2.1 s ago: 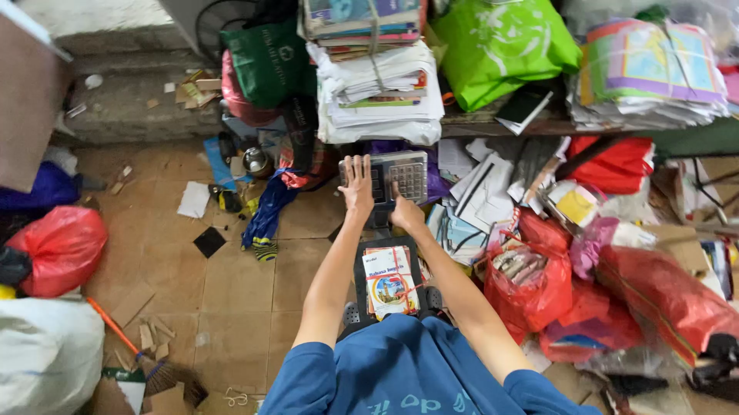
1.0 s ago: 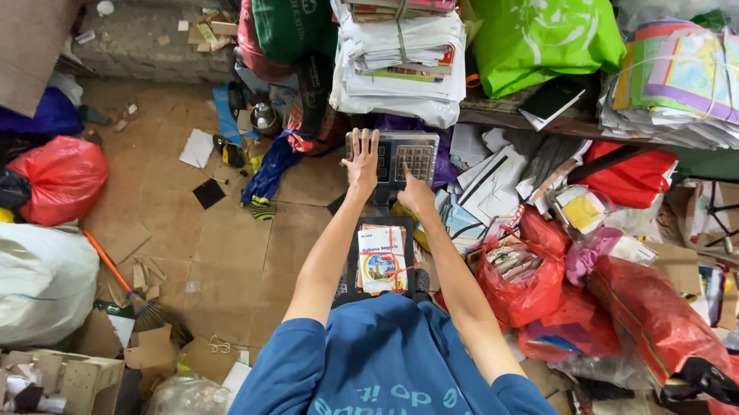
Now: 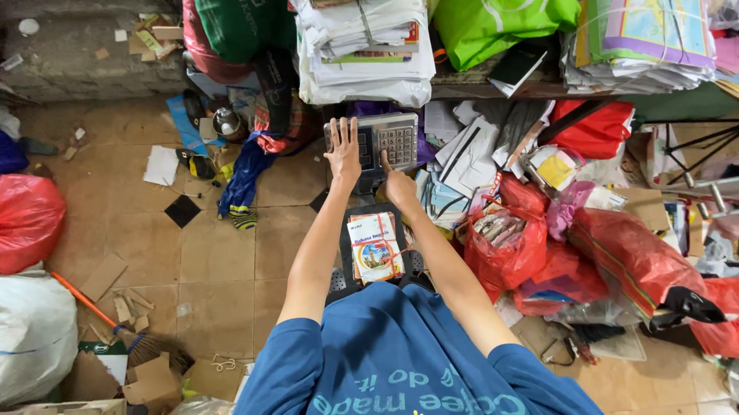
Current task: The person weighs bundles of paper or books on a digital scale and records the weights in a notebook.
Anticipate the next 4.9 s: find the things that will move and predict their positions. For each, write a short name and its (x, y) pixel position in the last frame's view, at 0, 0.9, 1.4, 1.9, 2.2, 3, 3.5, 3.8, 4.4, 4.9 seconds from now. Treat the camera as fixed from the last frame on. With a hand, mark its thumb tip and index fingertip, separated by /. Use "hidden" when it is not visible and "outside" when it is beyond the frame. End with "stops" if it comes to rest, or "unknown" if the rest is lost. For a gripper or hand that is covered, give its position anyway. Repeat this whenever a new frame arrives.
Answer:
right hand: (388, 183)/(385, 148) (389, 196)/(384, 157) (390, 190)/(390, 156) (387, 191)/(385, 159) (389, 185)/(389, 148) (391, 169)/(394, 130) (396, 161)/(416, 125) (394, 148)/(427, 126) (399, 152)/(424, 137) (407, 153)/(431, 135)

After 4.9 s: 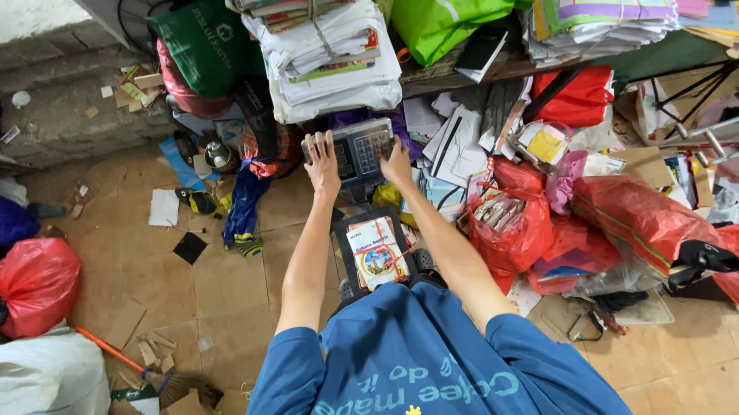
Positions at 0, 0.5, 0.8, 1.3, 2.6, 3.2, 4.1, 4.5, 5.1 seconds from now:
left hand: (326, 172)/(328, 130) (354, 171)/(323, 132) (353, 156)/(323, 132) (357, 160)/(322, 132) (353, 162)/(320, 131) (326, 173)/(323, 132) stops
right hand: (378, 155)/(398, 133) (366, 194)/(373, 155) (367, 216)/(380, 178) (366, 193)/(374, 155) (365, 178)/(362, 145) (371, 190)/(373, 152) (363, 187)/(368, 151) stops

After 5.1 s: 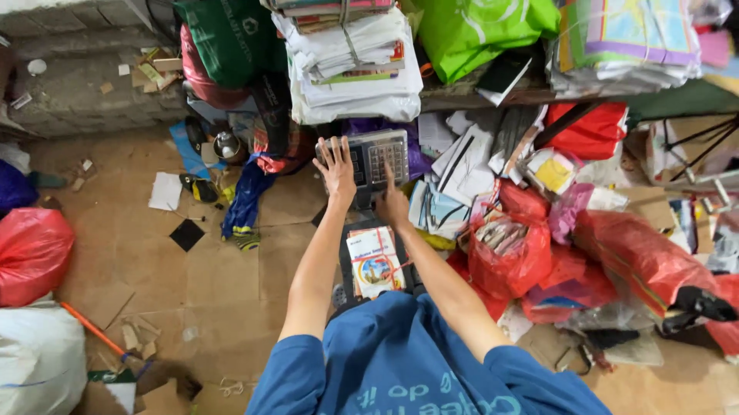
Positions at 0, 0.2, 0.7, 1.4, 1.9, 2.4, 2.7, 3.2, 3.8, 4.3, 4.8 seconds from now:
left hand: (344, 175)/(343, 136) (342, 176)/(342, 136) (346, 177)/(348, 133) (380, 208)/(381, 179) (380, 220)/(379, 186) (391, 222)/(381, 187) (392, 199)/(384, 163) (399, 199)/(387, 162) (407, 195)/(391, 158) stops
right hand: (378, 195)/(390, 159) (378, 196)/(390, 159) (376, 186)/(387, 148) (393, 204)/(403, 172) (393, 202)/(398, 163) (399, 166)/(410, 131) (400, 165)/(400, 138) (409, 158)/(405, 131) (415, 152)/(409, 128) (418, 149)/(409, 126) (412, 149)/(405, 126)

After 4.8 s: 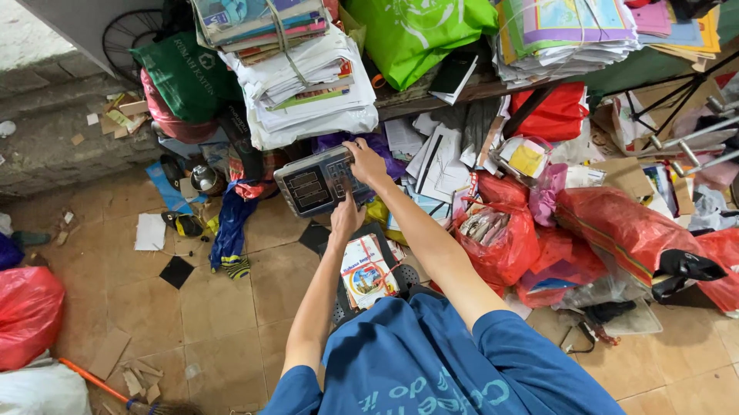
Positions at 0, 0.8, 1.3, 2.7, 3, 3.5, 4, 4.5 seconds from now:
left hand: (365, 208)/(340, 177) (360, 228)/(340, 194) (348, 228)/(330, 193) (344, 222)/(330, 188) (344, 227)/(330, 189) (344, 227)/(332, 194) (347, 236)/(337, 202) (343, 236)/(336, 199)
right hand: (355, 165)/(344, 142) (361, 204)/(353, 171) (364, 217)/(352, 185) (359, 223)/(353, 196) (361, 232)/(354, 198) (361, 232)/(354, 199) (359, 230)/(351, 199) (353, 235)/(355, 198)

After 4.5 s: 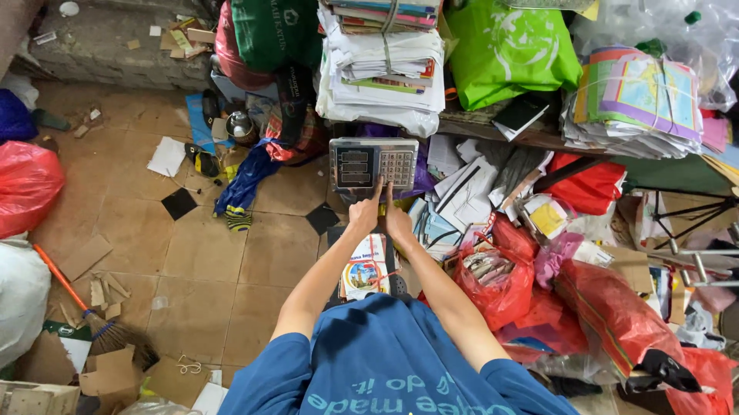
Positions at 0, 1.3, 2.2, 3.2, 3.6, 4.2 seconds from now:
left hand: (370, 214)/(378, 176) (376, 219)/(378, 183) (323, 388)/(323, 398) (389, 221)/(392, 188) (386, 190)/(392, 159) (387, 184)/(379, 151)
right hand: (380, 216)/(395, 181) (392, 205)/(395, 171) (400, 202)/(408, 167) (401, 218)/(412, 184) (404, 220)/(413, 186) (406, 215)/(408, 182)

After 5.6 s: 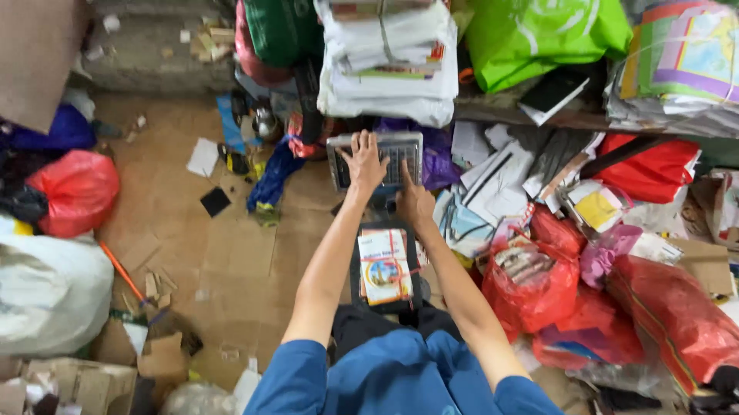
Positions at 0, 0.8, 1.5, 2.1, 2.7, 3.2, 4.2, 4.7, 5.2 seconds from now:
black pocket notebook: (553, 96) (553, 96) (553, 96) (553, 96) (553, 96) (558, 77) (428, 214) (360, 237) (344, 231)
left hand: (386, 157)/(371, 131) (392, 168)/(373, 136) (385, 167)/(370, 132) (382, 174)/(370, 129) (391, 166)/(367, 127) (395, 169)/(377, 127) (397, 183)/(381, 147) (375, 229)/(369, 210) (359, 231)/(367, 221)
right hand: (402, 194)/(403, 159) (398, 195)/(402, 160) (398, 198)/(402, 163) (399, 200)/(400, 165) (488, 160)/(500, 153) (539, 106)/(538, 110) (437, 247)/(438, 241) (377, 275)/(389, 255) (392, 260)/(397, 245)

